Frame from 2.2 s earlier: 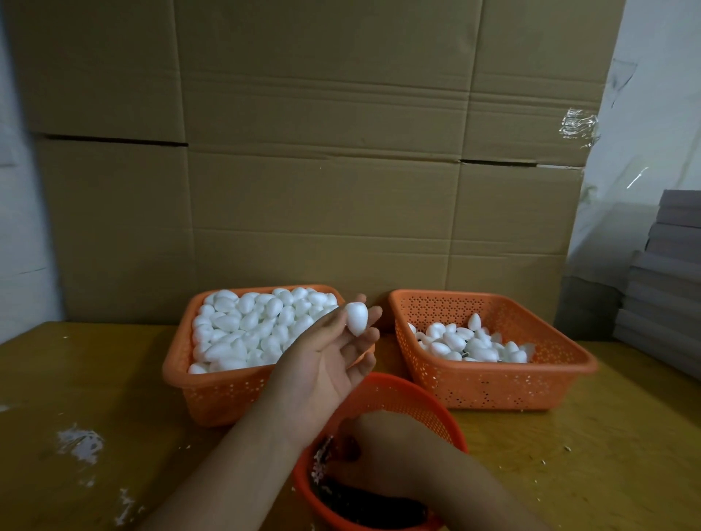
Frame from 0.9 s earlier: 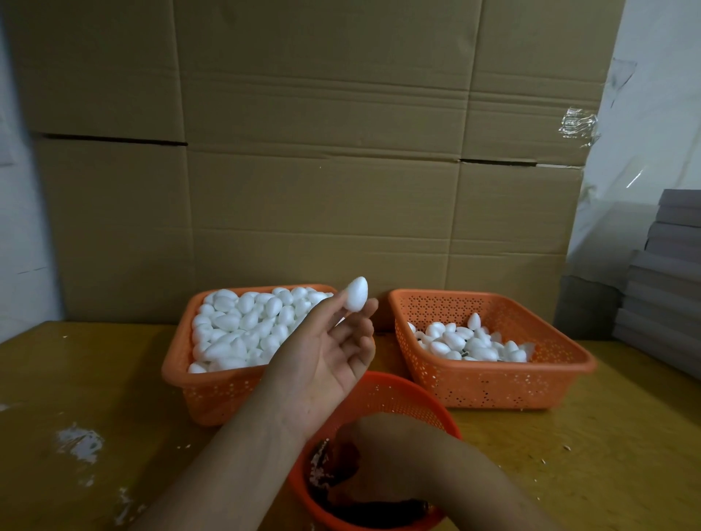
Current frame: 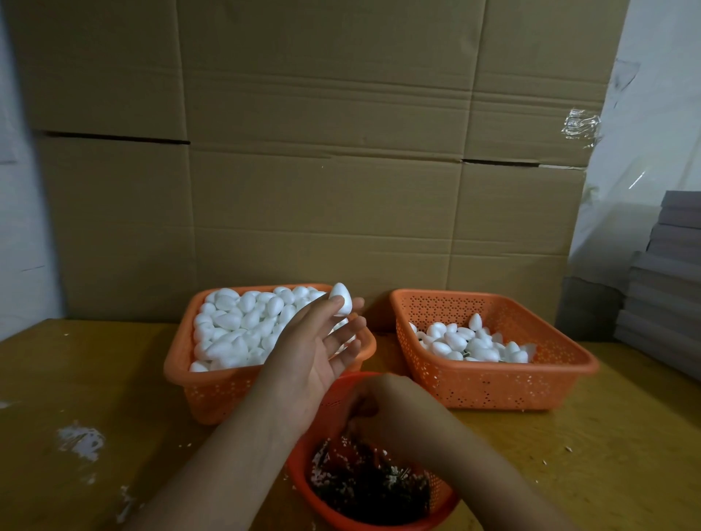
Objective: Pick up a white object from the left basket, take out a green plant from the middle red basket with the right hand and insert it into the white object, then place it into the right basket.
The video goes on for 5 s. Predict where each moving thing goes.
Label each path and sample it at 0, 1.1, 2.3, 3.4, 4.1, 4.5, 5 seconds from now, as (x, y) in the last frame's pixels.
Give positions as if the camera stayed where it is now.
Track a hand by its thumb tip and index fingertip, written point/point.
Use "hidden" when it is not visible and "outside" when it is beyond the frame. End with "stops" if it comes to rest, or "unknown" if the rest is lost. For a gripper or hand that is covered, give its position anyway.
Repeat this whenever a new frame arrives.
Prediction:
white foam egg: (341, 299) (342, 311) (360, 313) (360, 319) (360, 324) (366, 329) (372, 331)
green plant stem: hidden (374, 348) (387, 327) (375, 324) (376, 330) (380, 332) (391, 331)
left hand: (344, 300)/(354, 295) (346, 309)/(356, 308) (360, 309)/(369, 312) (364, 315)/(376, 313) (369, 323)/(373, 320) (361, 322)/(369, 318) (358, 326)/(371, 320)
right hand: (355, 419)/(338, 421) (377, 337)/(370, 335) (396, 318)/(389, 312) (381, 329)/(380, 324) (377, 334)/(378, 328) (386, 331)/(380, 341) (397, 327)/(393, 352)

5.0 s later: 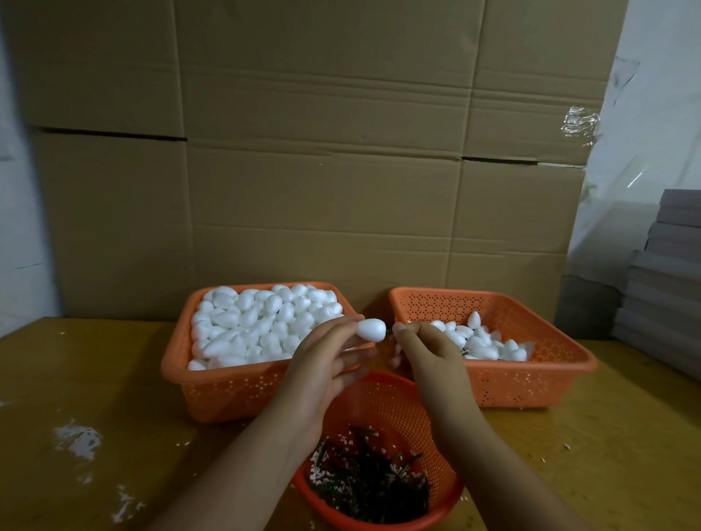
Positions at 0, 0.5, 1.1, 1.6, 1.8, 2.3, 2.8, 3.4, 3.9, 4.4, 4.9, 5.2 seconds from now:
white foam egg: (371, 330) (373, 330) (369, 331) (393, 334) (422, 318) (489, 293) hidden hidden hidden hidden hidden hidden
green plant stem: (390, 330) (393, 330) (388, 331) (410, 332) (440, 318) hidden hidden hidden hidden hidden hidden hidden
white foam egg: hidden hidden hidden hidden hidden hidden hidden hidden hidden (316, 330) (358, 354) (367, 350)
left hand: (357, 324)/(370, 318) (357, 324)/(372, 319) (367, 329)/(372, 320) (369, 329)/(374, 322) (357, 320)/(366, 314) (323, 298)/(337, 293) (310, 331)/(310, 329) (325, 341)/(292, 376) (327, 342)/(291, 377) (321, 339)/(329, 324) (387, 350)/(381, 354) (376, 358)/(387, 348)
right hand: (397, 325)/(392, 350) (399, 324)/(398, 356) (392, 330)/(382, 336) (412, 315)/(404, 335) (447, 305)/(437, 316) (497, 299)/(497, 297) (344, 391)/(332, 383) (321, 448)/(311, 427) (323, 444)/(309, 425) (323, 443)/(310, 424) (325, 441)/(310, 410) (322, 438)/(309, 408)

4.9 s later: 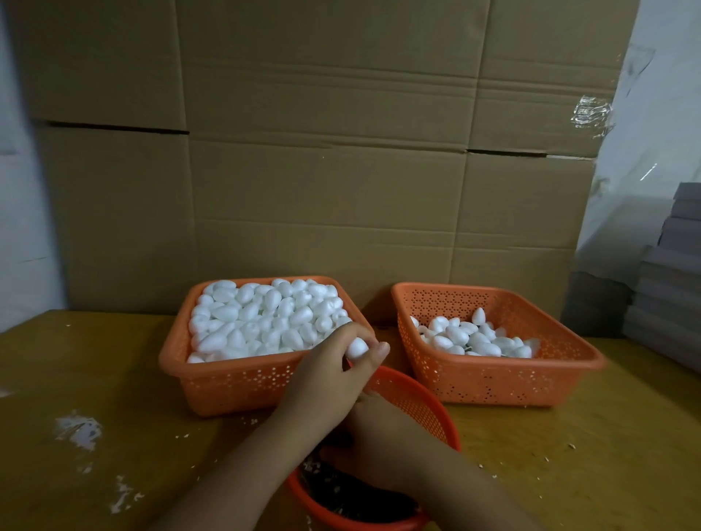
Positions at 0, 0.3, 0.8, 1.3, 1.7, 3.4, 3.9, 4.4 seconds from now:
white foam egg: (357, 348) (366, 344) (372, 345) (372, 352) (370, 351) (390, 365) (361, 361) (358, 349)
left hand: (386, 344)/(380, 349) (375, 352)/(386, 342) (387, 348)/(391, 328) (395, 364)/(384, 334) (382, 363)/(385, 340) (421, 386)/(412, 335) (396, 351)/(366, 369) (357, 318)/(358, 352)

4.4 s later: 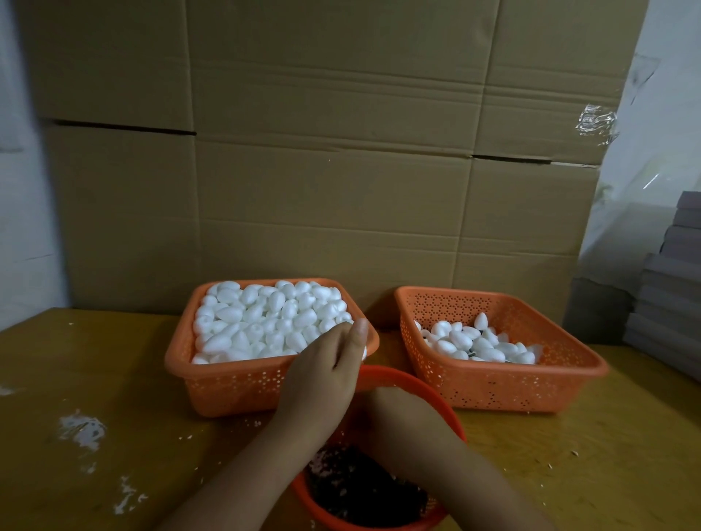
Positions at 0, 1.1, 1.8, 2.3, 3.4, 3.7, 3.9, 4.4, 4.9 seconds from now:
white foam egg: (364, 353) (361, 343) (358, 338) (361, 341) (359, 335) (361, 333) (369, 332) (376, 336) (375, 334)
left hand: (364, 322)/(363, 355) (377, 339)/(377, 339) (376, 333)/(371, 330) (378, 337)/(372, 334) (381, 333)/(371, 327) (383, 337)/(371, 324) (393, 351)/(379, 321) (393, 359)/(385, 326) (391, 353)/(381, 323)
right hand: (347, 410)/(343, 408) (399, 334)/(401, 324) (397, 329)/(399, 324) (389, 335)/(390, 329) (384, 332)/(377, 348) (385, 341)/(376, 341) (393, 330)/(385, 349) (399, 328)/(394, 360) (397, 331)/(386, 345)

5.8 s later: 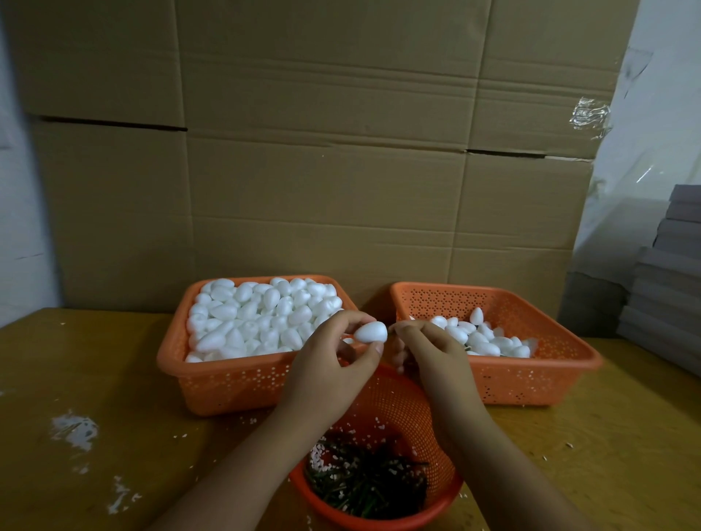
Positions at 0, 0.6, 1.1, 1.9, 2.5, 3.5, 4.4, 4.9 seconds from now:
white foam egg: (371, 333) (372, 331) (372, 326) (357, 325) (372, 330) (478, 341) stops
green plant stem: (390, 330) (379, 325) (357, 328) (360, 331) (362, 334) hidden hidden hidden
left hand: (382, 344)/(381, 326) (382, 340)/(377, 326) (374, 337)/(372, 317) (372, 336)/(370, 317) (378, 336)/(382, 322) (310, 328)/(294, 362) (303, 321)/(288, 349) (361, 302)/(357, 317)
right hand: (396, 327)/(387, 342) (399, 316)/(374, 325) (401, 321)/(378, 334) (395, 323)/(372, 328) (369, 327)/(368, 314) (346, 398)/(337, 391) (335, 454)/(323, 441) (328, 454)/(318, 440)

